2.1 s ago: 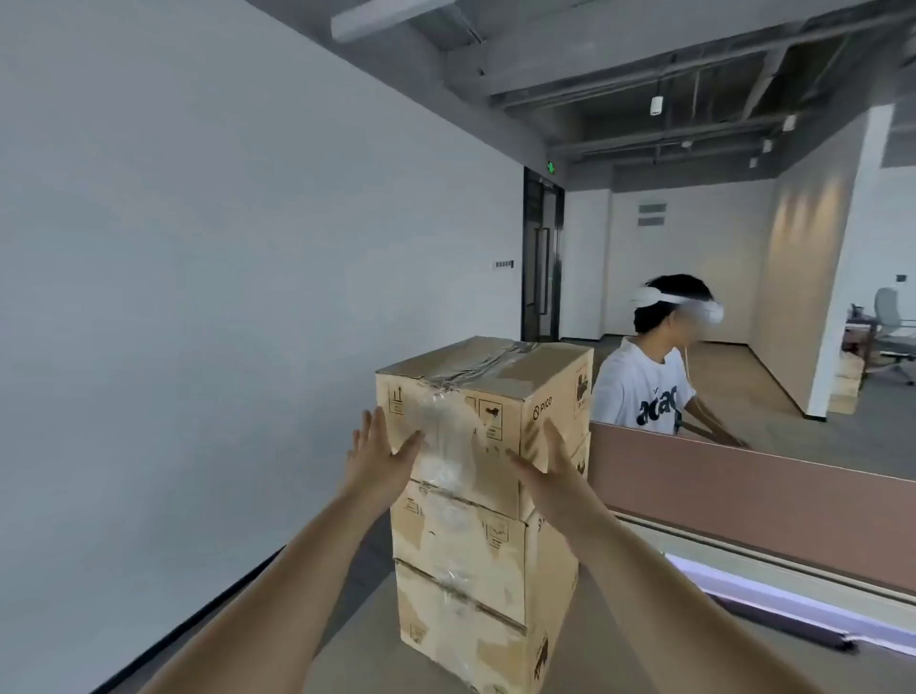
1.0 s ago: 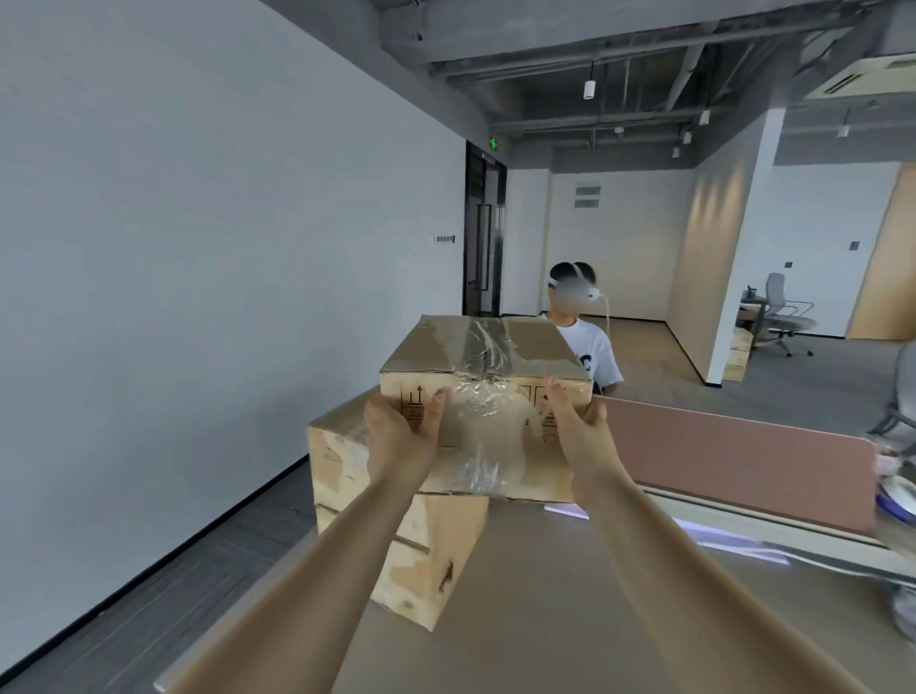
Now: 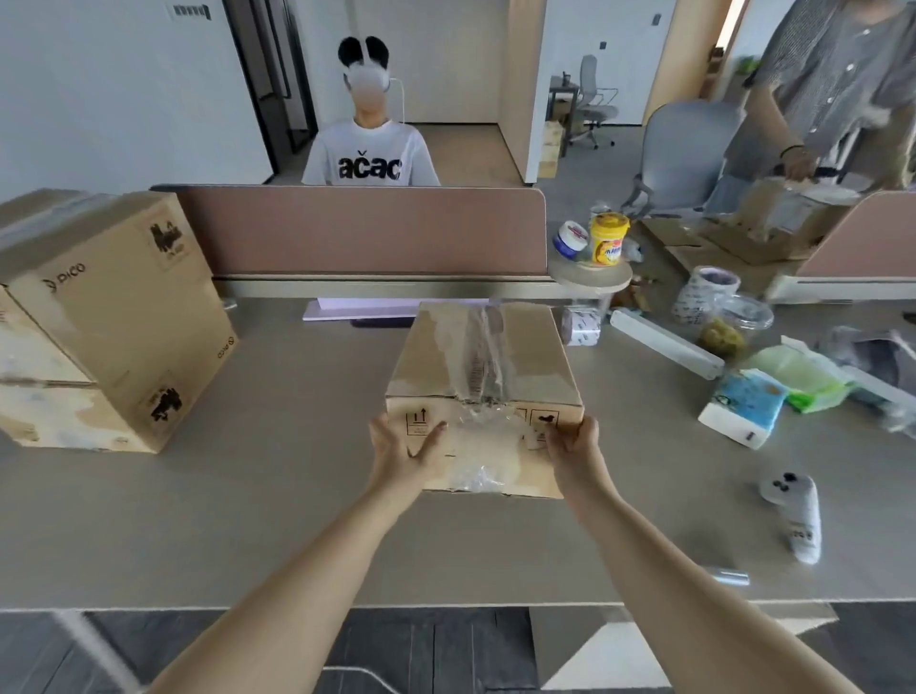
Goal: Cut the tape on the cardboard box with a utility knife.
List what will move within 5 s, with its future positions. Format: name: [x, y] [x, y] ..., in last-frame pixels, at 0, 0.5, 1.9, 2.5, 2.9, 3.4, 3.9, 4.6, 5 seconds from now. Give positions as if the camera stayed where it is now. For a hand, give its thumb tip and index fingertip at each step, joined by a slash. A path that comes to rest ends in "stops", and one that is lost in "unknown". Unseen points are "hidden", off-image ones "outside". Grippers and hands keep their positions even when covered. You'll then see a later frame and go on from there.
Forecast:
utility knife: [727, 577] [727, 577] [493, 455] [474, 449] [503, 453] [475, 450] [490, 449] [515, 451] [503, 448]
left hand: [444, 427]/[408, 417] [451, 418]/[402, 389] [447, 427]/[454, 397] [424, 417]/[448, 397] [421, 418]/[447, 400] [430, 416]/[463, 402] stops
right hand: [552, 430]/[561, 426] [600, 495]/[616, 473] [507, 463]/[509, 454] [489, 456]/[496, 448] [520, 458]/[529, 456] [490, 457]/[500, 451] [502, 453]/[512, 449] [529, 455]/[540, 453] [518, 450]/[529, 449]

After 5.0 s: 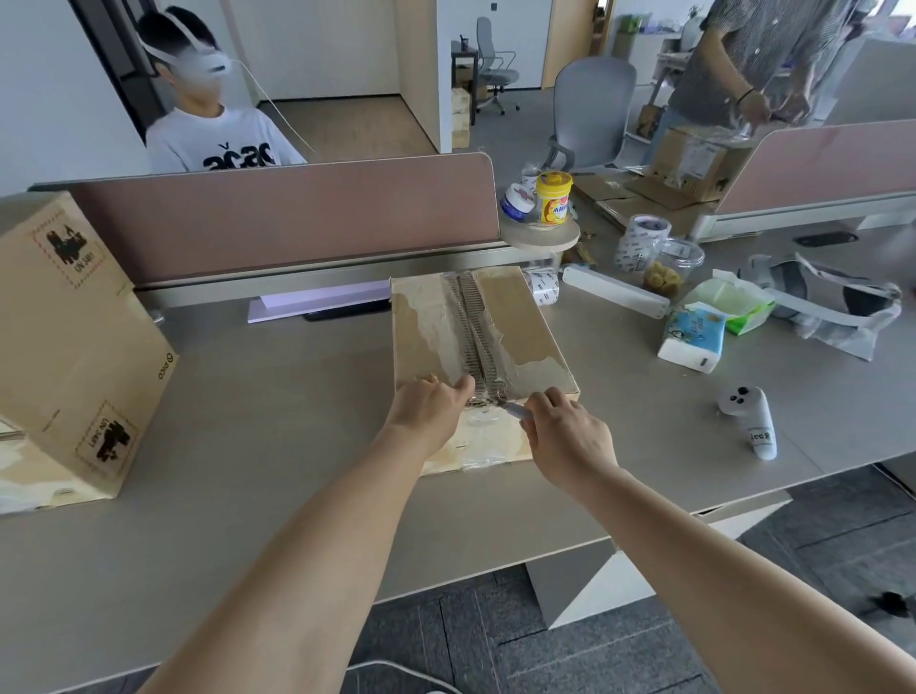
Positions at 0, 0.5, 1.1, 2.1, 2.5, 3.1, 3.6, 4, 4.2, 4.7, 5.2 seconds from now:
taped cardboard box: [478, 365] [449, 403] [421, 432] [372, 432] [329, 445] [359, 435] [367, 430] stops
utility knife: [517, 411] [521, 400] [489, 416] [469, 409] [443, 424] [453, 441] [460, 413] [452, 422] [462, 411] [468, 397] [464, 399]
left hand: [429, 393]/[460, 370] [353, 416]/[385, 397] [363, 438]/[307, 385] [303, 454]/[318, 414] [371, 453]/[341, 412] [426, 455]/[420, 443] [412, 457]/[411, 461] [413, 453]/[408, 454] [411, 453]/[407, 456] [410, 448]/[405, 447] [409, 446]/[401, 441]
right hand: [527, 411]/[534, 408] [526, 402]/[528, 400] [499, 419]/[502, 418] [476, 424]/[475, 439] [445, 427]/[450, 432] [470, 427]/[462, 433] [475, 401]/[464, 408] [466, 408]/[455, 415] [472, 398]/[462, 404] [484, 384]/[477, 393] [482, 385]/[477, 398]

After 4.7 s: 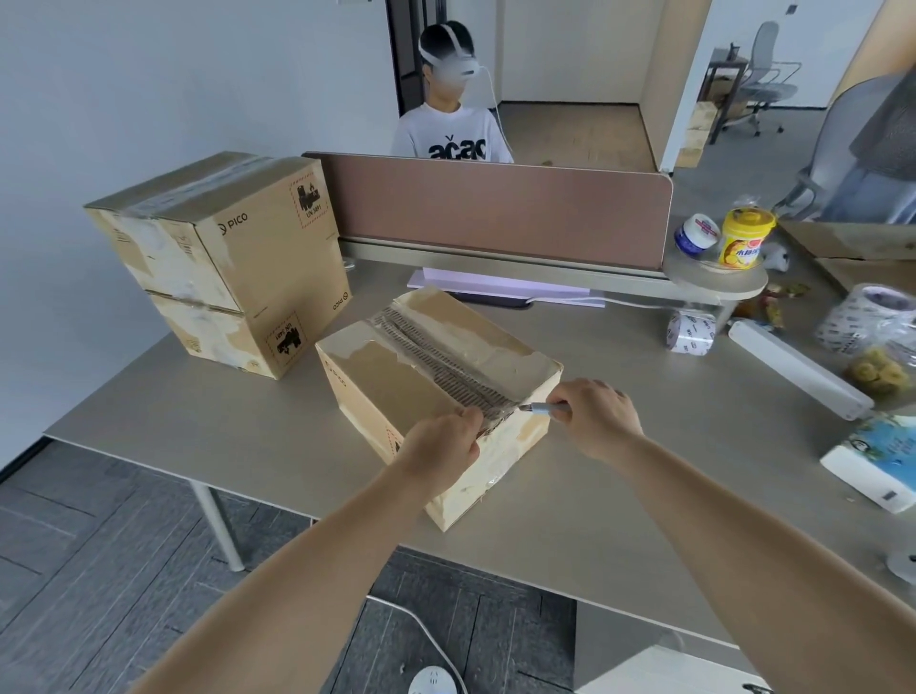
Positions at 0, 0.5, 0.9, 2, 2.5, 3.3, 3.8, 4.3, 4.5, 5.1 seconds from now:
taped cardboard box: [435, 396] [437, 398] [435, 398] [434, 395] [444, 404] [457, 416] [452, 422] stops
utility knife: [541, 408] [536, 408] [527, 412] [505, 378] [479, 370] [411, 320] [369, 343] [351, 341] [353, 341] [369, 350]
left hand: [466, 428]/[464, 426] [466, 425]/[464, 420] [463, 423]/[458, 423] [398, 443]/[401, 401] [363, 407]/[380, 332] [383, 387]/[347, 336] [383, 404]/[349, 352] [384, 403]/[350, 351] [383, 404]/[362, 352] [389, 398]/[372, 354]
right hand: [561, 402]/[552, 408] [558, 402]/[549, 411] [537, 408]/[527, 410] [516, 380]/[513, 380] [493, 380]/[493, 379] [427, 321]/[426, 323] [381, 348]/[374, 338] [374, 348]/[368, 339] [375, 350]/[371, 340] [385, 360]/[384, 342]

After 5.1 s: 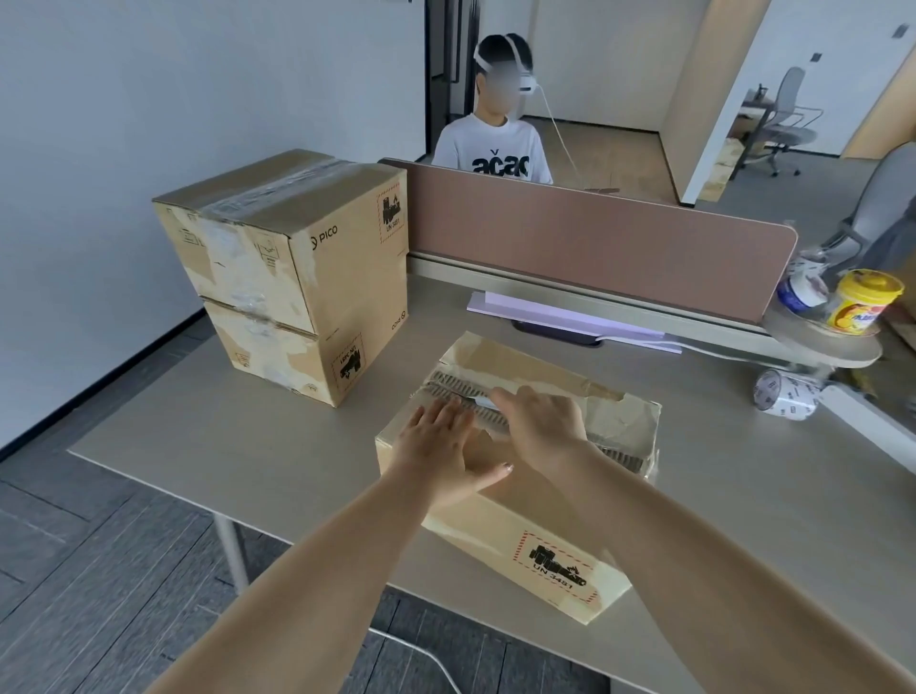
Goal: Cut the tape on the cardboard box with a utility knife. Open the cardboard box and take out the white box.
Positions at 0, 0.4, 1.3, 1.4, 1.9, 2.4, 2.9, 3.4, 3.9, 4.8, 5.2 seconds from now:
taped cardboard box: [525, 469] [518, 467] [507, 459] [506, 458] [499, 453] [496, 451] [477, 442] [477, 442] [477, 442] [515, 462] [505, 451]
utility knife: [485, 403] [517, 417] [591, 450] [601, 455] [652, 478] [685, 496] [895, 659] outside outside stops
left hand: [506, 462]/[474, 401] [511, 463]/[487, 411] [585, 496]/[542, 430] [599, 497]/[548, 428] [658, 532]/[577, 440] [658, 539]/[579, 442] [800, 658]/[802, 566] outside/[843, 650] [853, 665]/[823, 577] [493, 519]/[512, 433] [465, 495]/[504, 416]
right hand: [500, 415]/[495, 391] [542, 430]/[528, 408] [627, 465]/[597, 438] [632, 467]/[609, 443] [688, 478]/[656, 463] [723, 498]/[693, 483] outside/[911, 677] outside outside [578, 459]/[610, 442] [584, 440]/[595, 408]

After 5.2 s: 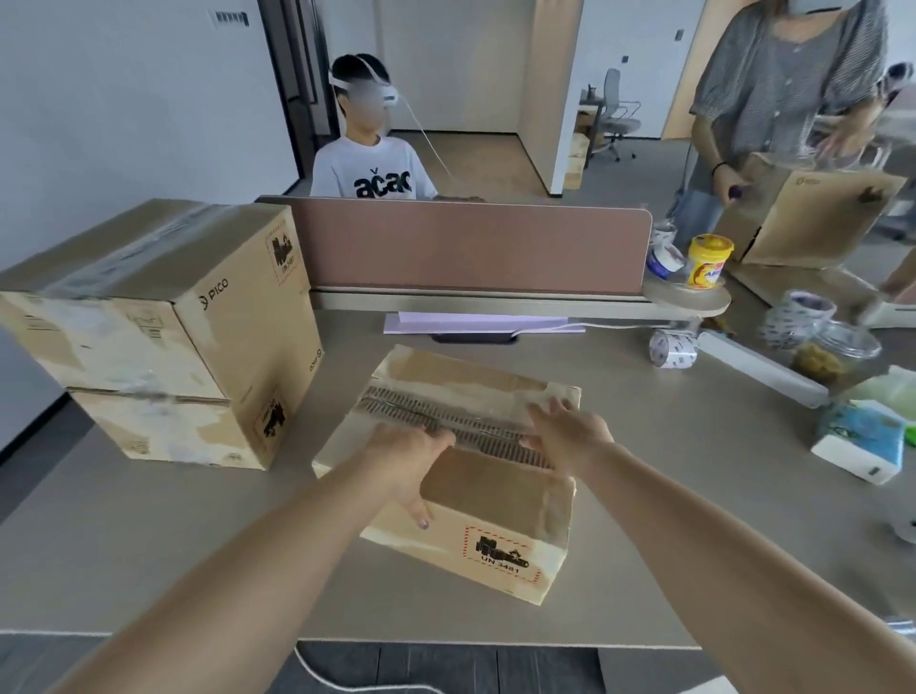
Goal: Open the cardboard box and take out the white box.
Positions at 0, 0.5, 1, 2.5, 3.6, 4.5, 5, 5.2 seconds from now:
taped cardboard box: [455, 465] [455, 466] [455, 465] [450, 467] [446, 479] [454, 465] [438, 474] [448, 475]
left hand: [430, 524]/[450, 434] [420, 518]/[468, 429] [465, 538]/[466, 431] [554, 461]/[530, 448] [524, 609]/[495, 514] [482, 584]/[482, 502] [425, 556]/[393, 519] [422, 546]/[373, 518]
right hand: [527, 436]/[530, 403] [514, 440]/[475, 412] [552, 436]/[517, 413] [554, 435]/[545, 443] [534, 553]/[533, 490] [534, 460]/[535, 423] [580, 421]/[585, 380] [590, 433]/[590, 387]

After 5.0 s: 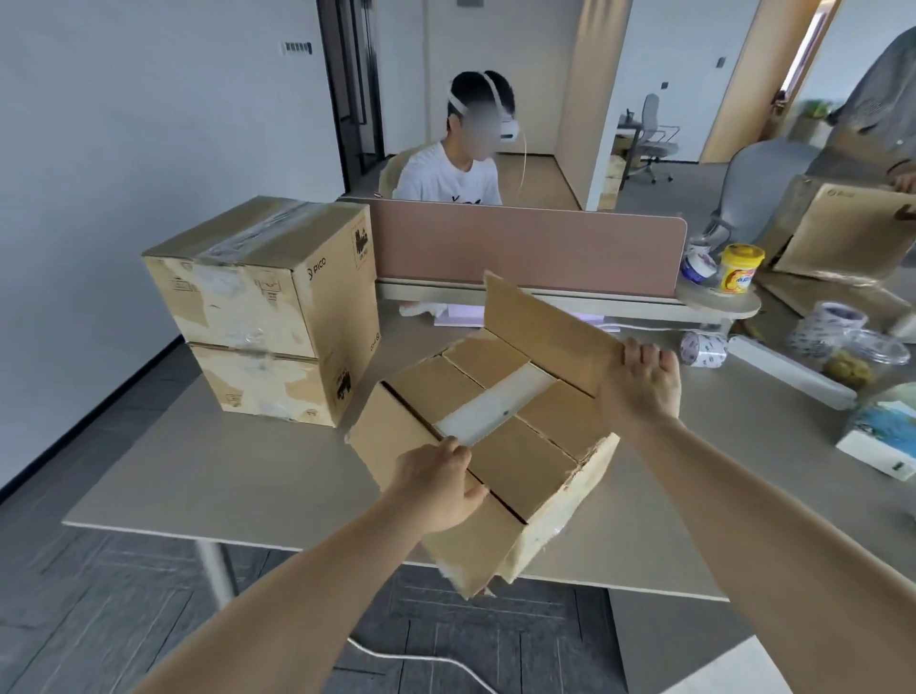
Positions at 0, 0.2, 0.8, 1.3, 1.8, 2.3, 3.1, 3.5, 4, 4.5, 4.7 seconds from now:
taped cardboard box: [487, 436] [498, 439] [501, 450] [530, 451] [527, 457] [534, 456] [531, 447] [514, 427] [491, 429] [535, 446] [533, 446]
left hand: [487, 477]/[458, 453] [484, 471]/[441, 452] [504, 466]/[442, 448] [532, 463]/[543, 474] [591, 490]/[550, 456] [584, 481]/[590, 473] [541, 518]/[457, 449] [571, 492]/[509, 427] [517, 454]/[499, 417] [516, 448]/[511, 420] [501, 405]/[486, 386]
right hand: [619, 382]/[623, 351] [627, 397]/[627, 360] [593, 410]/[597, 421] [611, 399]/[597, 411] [621, 405]/[601, 419] [642, 374]/[612, 404] [585, 443]/[611, 418] [576, 445]/[585, 428] [576, 449]/[570, 442] [633, 429]/[634, 409] [636, 430]/[625, 410]

